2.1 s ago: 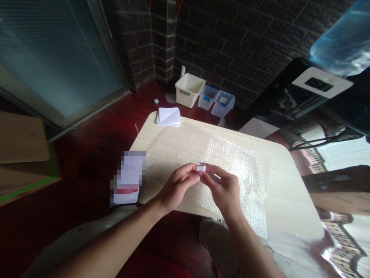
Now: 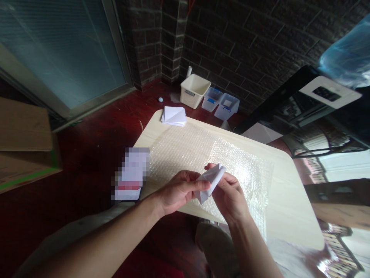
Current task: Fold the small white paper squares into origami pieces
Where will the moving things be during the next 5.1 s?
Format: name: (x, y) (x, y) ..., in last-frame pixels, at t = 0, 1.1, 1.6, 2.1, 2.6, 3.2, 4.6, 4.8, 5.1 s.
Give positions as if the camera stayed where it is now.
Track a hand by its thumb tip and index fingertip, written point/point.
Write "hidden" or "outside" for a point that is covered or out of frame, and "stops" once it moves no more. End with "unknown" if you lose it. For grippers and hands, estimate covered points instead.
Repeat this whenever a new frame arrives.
small folded white paper: (210, 181) (204, 172) (205, 170) (201, 171) (203, 180) (206, 179) (201, 174) (204, 173) (201, 174)
left hand: (211, 184)/(208, 189) (206, 172)/(200, 178) (205, 172)/(198, 179) (201, 169)/(195, 177) (206, 176)/(209, 185) (209, 182)/(204, 186) (206, 175)/(196, 177) (206, 175)/(196, 177) (205, 177)/(196, 178)
right hand: (216, 175)/(213, 177) (215, 171)/(208, 168) (208, 173)/(211, 176) (206, 174)/(207, 177) (209, 178)/(209, 176) (207, 183)/(208, 184) (207, 179)/(209, 179) (210, 178)/(213, 177) (210, 179)/(212, 178)

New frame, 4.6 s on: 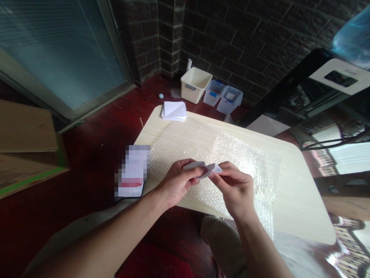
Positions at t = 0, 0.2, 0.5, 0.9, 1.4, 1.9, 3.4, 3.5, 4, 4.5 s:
left hand: (209, 170)/(198, 172) (208, 170)/(198, 173) (207, 172)/(198, 174) (207, 170)/(202, 173) (205, 171)/(199, 172) (206, 172)/(204, 176) (205, 170)/(207, 173) (205, 170)/(206, 177) (203, 171)/(205, 179) (205, 176)/(202, 189)
right hand: (210, 174)/(212, 174) (213, 174)/(216, 172) (213, 174)/(215, 173) (212, 174)/(212, 173) (211, 174)/(211, 175) (211, 174)/(211, 175) (208, 176)/(207, 179) (207, 176)/(206, 180) (207, 176)/(207, 183) (206, 181)/(205, 190)

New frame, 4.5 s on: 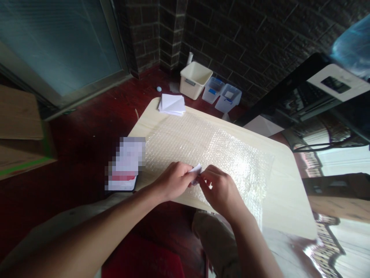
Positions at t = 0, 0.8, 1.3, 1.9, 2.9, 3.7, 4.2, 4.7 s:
small folded white paper: (196, 171) (194, 169) (203, 168) (198, 174) (204, 177) (201, 165) stops
left hand: (200, 172)/(197, 185) (195, 162)/(195, 172) (195, 156)/(197, 158) (205, 164)/(203, 170) (206, 166)/(204, 171) (201, 161)/(199, 163) (202, 167)/(210, 167) (195, 157)/(200, 155)
right hand: (202, 177)/(200, 185) (200, 175)/(200, 175) (214, 163)/(213, 169) (207, 165)/(206, 168) (209, 162)/(206, 167) (211, 163)/(213, 162) (204, 165)/(203, 161) (205, 167)/(205, 168)

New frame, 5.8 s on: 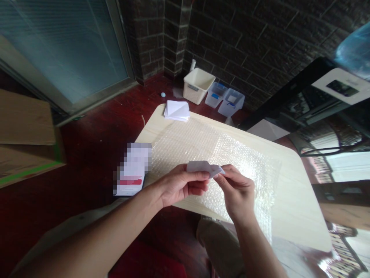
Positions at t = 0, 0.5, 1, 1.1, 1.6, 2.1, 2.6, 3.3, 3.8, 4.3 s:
small folded white paper: (205, 168) (202, 171) (199, 173) (199, 173) stops
left hand: (213, 175)/(210, 177) (210, 174)/(209, 174) (208, 176)/(209, 180) (208, 177)/(209, 180) (210, 173)/(213, 175) (209, 175)/(210, 177) (214, 177)/(210, 176) (217, 183)/(211, 184) (214, 186)/(208, 188) (210, 183)/(206, 183)
right hand: (214, 175)/(215, 173) (212, 175)/(211, 177) (208, 181)/(209, 185) (207, 181)/(209, 185) (211, 175)/(211, 177) (208, 180)/(206, 182) (217, 175)/(215, 173) (215, 177)/(211, 177) (211, 180)/(207, 171) (212, 179)/(208, 182)

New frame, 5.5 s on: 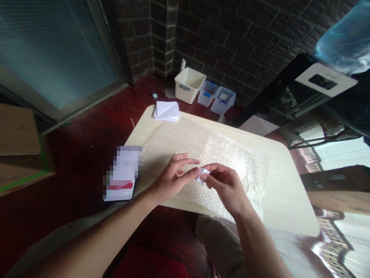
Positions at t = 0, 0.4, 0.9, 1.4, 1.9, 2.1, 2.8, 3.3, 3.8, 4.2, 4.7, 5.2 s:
small folded white paper: (203, 175) (195, 182) (194, 181) (200, 174) stops
left hand: (200, 169)/(200, 163) (202, 169)/(199, 175) (194, 164)/(189, 176) (199, 169)/(194, 177) (197, 170)/(193, 176) (198, 170)/(193, 176) (197, 169)/(192, 175) (196, 166)/(192, 174) (196, 167)/(191, 174) stops
right hand: (201, 175)/(201, 174) (201, 174)/(202, 174) (195, 175)/(196, 175) (203, 167)/(202, 172) (200, 167)/(201, 182) (201, 166)/(201, 178) (203, 164)/(204, 180) (202, 167)/(201, 176) (206, 164)/(204, 178) (203, 167)/(202, 178) stops

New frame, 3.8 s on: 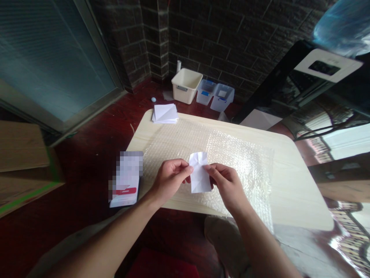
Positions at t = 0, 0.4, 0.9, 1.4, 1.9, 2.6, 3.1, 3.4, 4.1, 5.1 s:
small folded white paper: (200, 172) (200, 173) (200, 173) (200, 173) (200, 173) (201, 175) (200, 173) (201, 168) (199, 176) (202, 182)
left hand: (197, 167)/(192, 175) (196, 168)/(192, 175) (195, 168)/(193, 175) (196, 169)/(193, 174) (197, 170)/(193, 175) (198, 171)/(194, 176) (197, 168)/(196, 174) (200, 172)/(204, 173) (194, 170)/(198, 175) (206, 183)/(195, 187)
right hand: (206, 164)/(206, 178) (203, 167)/(204, 178) (201, 168)/(203, 178) (201, 168)/(203, 179) (201, 167)/(202, 179) (203, 166)/(203, 172) (202, 169)/(204, 168) (199, 170)/(200, 163) (200, 173)/(196, 172) (209, 178)/(202, 172)

